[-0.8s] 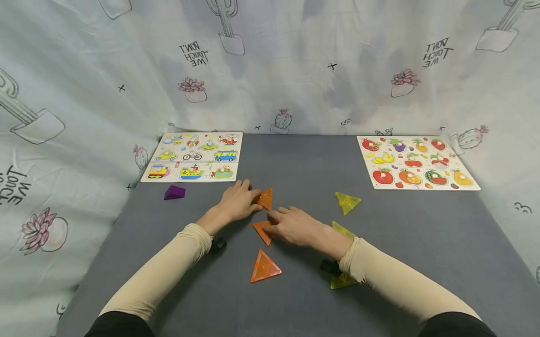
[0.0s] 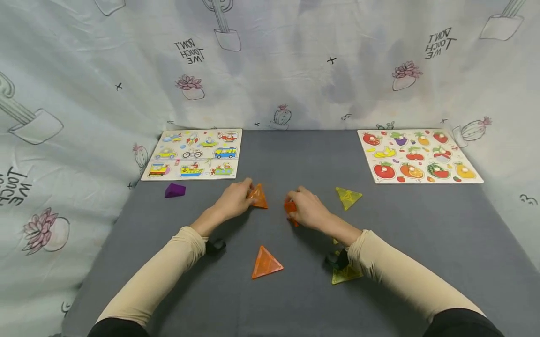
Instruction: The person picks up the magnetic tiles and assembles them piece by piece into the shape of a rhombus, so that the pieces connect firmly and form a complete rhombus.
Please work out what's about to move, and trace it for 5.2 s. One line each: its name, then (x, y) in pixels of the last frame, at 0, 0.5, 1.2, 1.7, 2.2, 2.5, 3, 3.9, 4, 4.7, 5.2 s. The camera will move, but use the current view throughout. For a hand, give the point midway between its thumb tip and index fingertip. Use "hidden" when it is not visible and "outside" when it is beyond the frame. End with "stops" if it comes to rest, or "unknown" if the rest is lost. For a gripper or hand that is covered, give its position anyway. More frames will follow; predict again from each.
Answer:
orange triangular magnetic tile: (259, 197) (261, 208) (263, 212) (273, 215) (269, 217) (270, 217) (265, 219) (252, 202) stops
orange triangular magnetic tile: (290, 210) (286, 206) (269, 207) (278, 206) (280, 208) (279, 208) (271, 209) (255, 197) stops
orange triangular magnetic tile: (266, 264) (266, 264) (267, 265) (248, 233) (259, 218) (258, 217) (261, 213) (246, 201) stops
yellow triangular magnetic tile: (338, 239) (338, 239) (338, 239) (338, 239) (338, 239) (338, 239) (338, 239) (338, 239) (338, 239) (336, 217) (336, 215)
left hand: (254, 197) (257, 210) (266, 255) (245, 236) (256, 215) (251, 217) (264, 208) (268, 198) (290, 213) (328, 229) (338, 268)
right hand: (283, 211) (285, 203) (265, 208) (276, 205) (275, 204) (275, 207) (267, 212) (351, 193) (350, 195) (353, 199) (348, 200)

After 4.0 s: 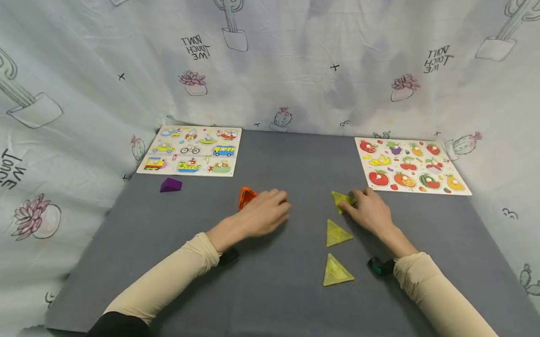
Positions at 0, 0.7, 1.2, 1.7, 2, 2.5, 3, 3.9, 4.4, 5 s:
orange triangular magnetic tile: (247, 197) (247, 197) (247, 197) (247, 197) (247, 197) (247, 197) (247, 197) (251, 203) (264, 214) (274, 216)
orange triangular magnetic tile: (251, 193) (251, 193) (251, 193) (251, 193) (251, 193) (251, 193) (251, 193) (255, 198) (269, 208) (277, 212)
orange triangular magnetic tile: (242, 198) (242, 198) (242, 198) (242, 198) (242, 198) (242, 198) (242, 198) (243, 204) (260, 216) (270, 215)
yellow triangular magnetic tile: (341, 200) (348, 205) (343, 208) (346, 208) (342, 212) (339, 213) (334, 215) (330, 219) (326, 218) (318, 217)
yellow triangular magnetic tile: (337, 234) (334, 220) (333, 217) (338, 219) (332, 225) (328, 224) (325, 225) (326, 227) (324, 226) (313, 225)
yellow triangular magnetic tile: (336, 271) (336, 271) (335, 274) (314, 245) (308, 223) (317, 222) (319, 217) (323, 218) (319, 218) (312, 217)
left hand: (287, 214) (324, 231) (332, 270) (308, 250) (304, 227) (310, 219) (319, 212) (249, 190) (263, 205) (267, 217)
right hand: (346, 199) (348, 203) (343, 204) (347, 204) (342, 209) (339, 208) (334, 212) (327, 215) (327, 213) (320, 222)

